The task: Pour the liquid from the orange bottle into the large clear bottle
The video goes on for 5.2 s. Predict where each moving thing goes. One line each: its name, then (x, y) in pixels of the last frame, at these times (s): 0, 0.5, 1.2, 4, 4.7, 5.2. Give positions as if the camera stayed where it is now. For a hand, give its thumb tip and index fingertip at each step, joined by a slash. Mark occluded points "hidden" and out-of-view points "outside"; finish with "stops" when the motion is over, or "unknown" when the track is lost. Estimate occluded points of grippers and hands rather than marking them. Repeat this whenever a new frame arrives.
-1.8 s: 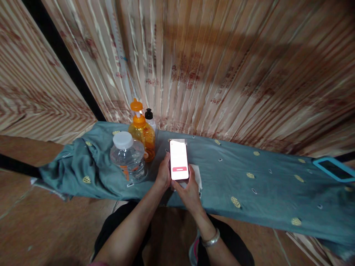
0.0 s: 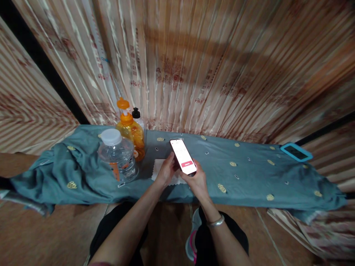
smartphone: (183, 157) (218, 147) (253, 165) (259, 171) stops
large clear bottle: (119, 159) (119, 159) (119, 159) (119, 159) (119, 170) (124, 167)
white bottle cap: (111, 136) (111, 136) (111, 136) (111, 136) (105, 140) (105, 141)
left hand: (174, 151)/(182, 154) (172, 153)/(180, 153) (171, 154)/(178, 156) (105, 198)/(104, 185) (124, 156)/(116, 144) (130, 157)/(121, 145)
right hand: (180, 172)/(189, 159) (220, 156)/(218, 157) (250, 171)/(256, 171) outside/(120, 265) (96, 142)/(113, 139) (86, 148)/(119, 138)

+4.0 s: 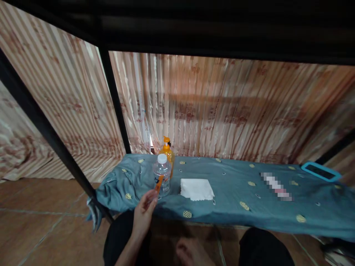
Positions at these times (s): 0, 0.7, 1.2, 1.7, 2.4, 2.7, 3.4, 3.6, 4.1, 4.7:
white bottle cap: (162, 158) (160, 159) (165, 159) (163, 159) (177, 157) (184, 157) (224, 191) (226, 189) stops
orange pump dispenser: (166, 143) (166, 143) (166, 143) (166, 143) (166, 143) (166, 143) (166, 143) (166, 143) (166, 143) (178, 142)
left hand: (159, 198)/(155, 192) (167, 171)/(161, 163) (171, 171)/(164, 164) (171, 172)/(165, 163) (171, 173)/(165, 164) (171, 173)/(165, 161) stops
right hand: (172, 249)/(173, 251) (155, 161)/(162, 159) (156, 163)/(166, 158) (160, 164)/(163, 159) unknown

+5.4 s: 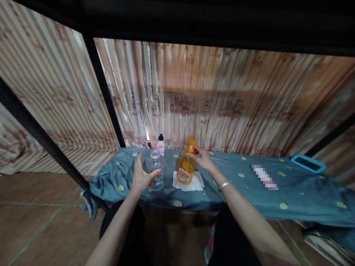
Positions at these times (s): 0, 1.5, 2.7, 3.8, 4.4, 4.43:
left hand: (158, 169)/(142, 153) (191, 159)/(187, 154) stops

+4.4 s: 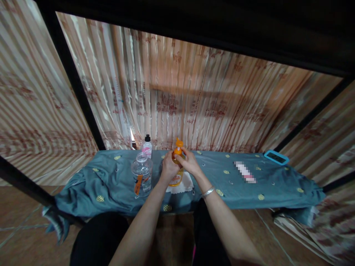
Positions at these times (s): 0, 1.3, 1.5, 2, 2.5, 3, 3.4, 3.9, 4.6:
orange pump dispenser: (179, 147) (185, 133) (187, 131) (190, 131) (193, 130) (242, 120) (203, 171) (196, 173) (197, 174)
left hand: (180, 161)/(177, 154) (183, 162)/(177, 155) (183, 162)/(177, 154) (183, 162)/(177, 154) (183, 162)/(177, 154) (183, 162)/(176, 154) (183, 162)/(176, 153) (184, 165)/(174, 150) (181, 169)/(170, 150)
right hand: (173, 154)/(175, 150) (180, 140)/(182, 137) (182, 138)/(184, 134) (183, 137)/(186, 135) (188, 136)/(190, 133) (238, 120)/(235, 122) (202, 165)/(201, 168) (193, 172)/(195, 175) (194, 177)/(196, 171)

